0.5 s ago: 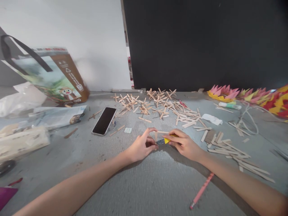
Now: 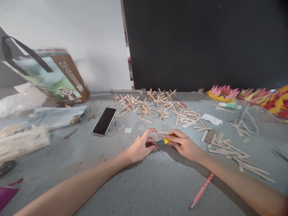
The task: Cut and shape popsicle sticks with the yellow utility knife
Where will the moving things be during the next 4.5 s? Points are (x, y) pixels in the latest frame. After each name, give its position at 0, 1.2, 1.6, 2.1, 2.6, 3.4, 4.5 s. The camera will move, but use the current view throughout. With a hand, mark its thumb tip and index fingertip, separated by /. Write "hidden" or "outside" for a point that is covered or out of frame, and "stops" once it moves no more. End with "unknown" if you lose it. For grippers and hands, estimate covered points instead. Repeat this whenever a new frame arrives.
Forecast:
yellow utility knife: (166, 141) (165, 142) (165, 144) (165, 144) (164, 144) (162, 140) (161, 136)
wooden popsicle stick: (156, 137) (155, 139) (155, 141) (154, 140) (154, 141) (151, 135) (149, 131)
left hand: (157, 147)/(157, 134) (154, 146)/(158, 135) (151, 149)/(160, 137) (148, 150)/(159, 138) (149, 150)/(159, 137) (154, 143)/(157, 128) (151, 137)/(154, 125)
right hand: (170, 141)/(161, 137) (169, 143)/(160, 138) (169, 144)/(160, 139) (168, 146)/(159, 140) (168, 146)/(159, 139) (177, 150)/(162, 138) (175, 146)/(163, 135)

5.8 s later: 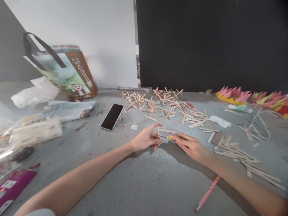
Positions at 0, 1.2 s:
left hand: (164, 141)/(163, 127) (164, 140)/(160, 141)

